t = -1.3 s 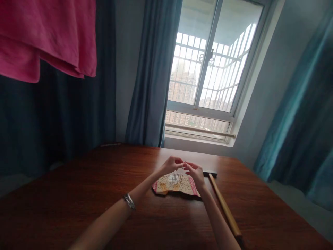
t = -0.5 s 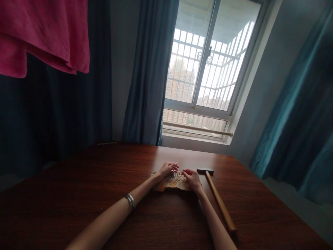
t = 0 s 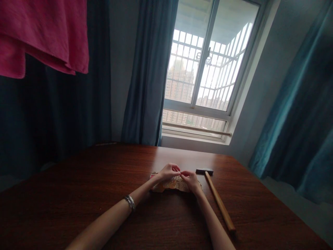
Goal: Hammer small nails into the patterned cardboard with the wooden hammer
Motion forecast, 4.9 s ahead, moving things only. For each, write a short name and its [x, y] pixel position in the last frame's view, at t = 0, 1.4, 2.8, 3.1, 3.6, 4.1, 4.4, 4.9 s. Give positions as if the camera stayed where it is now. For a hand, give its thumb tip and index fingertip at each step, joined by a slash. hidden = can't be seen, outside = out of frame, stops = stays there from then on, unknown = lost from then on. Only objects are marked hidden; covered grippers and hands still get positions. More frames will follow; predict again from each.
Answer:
wooden-handled hammer: [216, 194] [213, 187] [194, 183] stops
right hand: [180, 174]/[179, 175] [217, 196]/[216, 199] [204, 197]/[202, 205] stops

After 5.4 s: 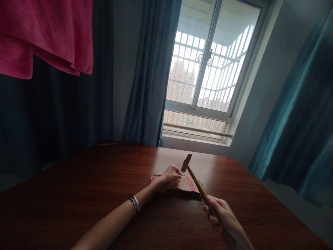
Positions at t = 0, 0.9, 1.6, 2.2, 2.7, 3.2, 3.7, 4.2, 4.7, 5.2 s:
wooden-handled hammer: [197, 184] [201, 184] [218, 191] [218, 192] [221, 198] stops
left hand: [181, 177]/[181, 177] [180, 177]/[181, 177] [182, 174]/[182, 172] [166, 175]/[168, 171] [169, 186]/[171, 175] [169, 184]/[171, 176] [169, 181]/[173, 172] unknown
right hand: [207, 197]/[206, 205] [211, 197]/[209, 206] [223, 201]/[222, 200] [224, 204]/[224, 201] [198, 178]/[195, 174] [182, 180]/[181, 176] [185, 179]/[185, 176] [184, 179]/[183, 182] [185, 179]/[186, 182] [184, 178]/[182, 178]

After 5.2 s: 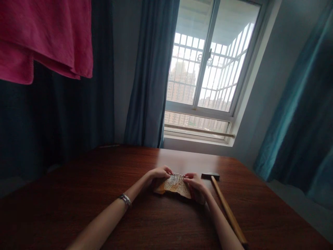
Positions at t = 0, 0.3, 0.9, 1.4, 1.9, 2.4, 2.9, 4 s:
wooden-handled hammer: [223, 200] [223, 200] [223, 200] [223, 200] [223, 200] [220, 193] [208, 185] [200, 182]
left hand: [169, 178]/[173, 177] [171, 177]/[174, 175] [169, 176]/[176, 171] [181, 178]/[181, 172] [184, 178]/[184, 175] stops
right hand: [185, 180]/[183, 180] [188, 177]/[186, 176] [185, 177]/[184, 177] [184, 177]/[184, 178] [207, 184]/[205, 182] [225, 204]/[226, 206] [215, 194]/[211, 198] [208, 192]/[206, 198]

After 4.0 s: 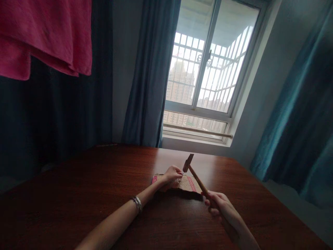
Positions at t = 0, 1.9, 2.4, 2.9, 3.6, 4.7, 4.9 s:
wooden-handled hammer: [199, 182] [210, 188] [203, 172] [203, 172] [203, 172] [182, 172] [179, 172]
patterned cardboard piece: [180, 185] [179, 185] [179, 188] [182, 192] [235, 194] stops
left hand: [181, 177]/[182, 176] [168, 184]/[171, 175] [168, 184]/[172, 175] [172, 179]/[177, 173] [189, 183]/[191, 181] unknown
right hand: [207, 191]/[205, 198] [214, 197]/[216, 199] [184, 180]/[179, 172] [191, 188]/[184, 180] [241, 192]/[237, 189] [241, 192]/[239, 194] [240, 191]/[238, 193]

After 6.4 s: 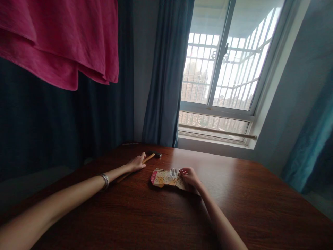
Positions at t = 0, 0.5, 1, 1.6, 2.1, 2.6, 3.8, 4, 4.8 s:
wooden-handled hammer: [140, 164] [149, 157] [137, 166] stops
patterned cardboard piece: [171, 180] [159, 181] [160, 182] stops
bunch of small nails: [175, 173] [175, 173] [175, 173] [175, 173] [175, 173] [175, 173] [166, 172] stops
left hand: [145, 164]/[145, 160] [152, 158]/[150, 158] [156, 176]/[159, 174] [159, 174]/[159, 174] [160, 166]/[157, 167] [157, 166]/[157, 168] [161, 174]/[160, 176] [161, 168]/[160, 171] [160, 173]/[160, 174]
right hand: [182, 175]/[179, 174] [171, 173]/[168, 172] [170, 176]/[169, 175] [173, 169]/[171, 171] [172, 171]/[170, 172] [171, 174]/[169, 174] [171, 172]/[170, 173] [172, 172]/[169, 171] [167, 177]/[167, 177]

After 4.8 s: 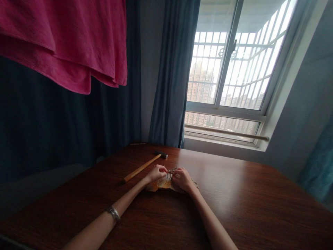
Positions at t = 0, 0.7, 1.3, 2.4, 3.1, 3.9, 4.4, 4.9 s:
patterned cardboard piece: [168, 183] [168, 183] [168, 183] [168, 183] [166, 184] [169, 194] [172, 197] [200, 198]
left hand: [167, 174]/[167, 174] [169, 173]/[169, 175] [167, 169]/[166, 171] [166, 164]/[164, 167] [167, 168]/[165, 170] [167, 187]/[164, 180] [170, 188]/[170, 186] [195, 183]/[193, 185]
right hand: [174, 178]/[173, 178] [178, 174]/[176, 175] [174, 177]/[171, 175] [178, 171]/[177, 172] [176, 177]/[175, 174] [174, 188]/[175, 185] [177, 187]/[175, 181] [208, 186]/[204, 183]

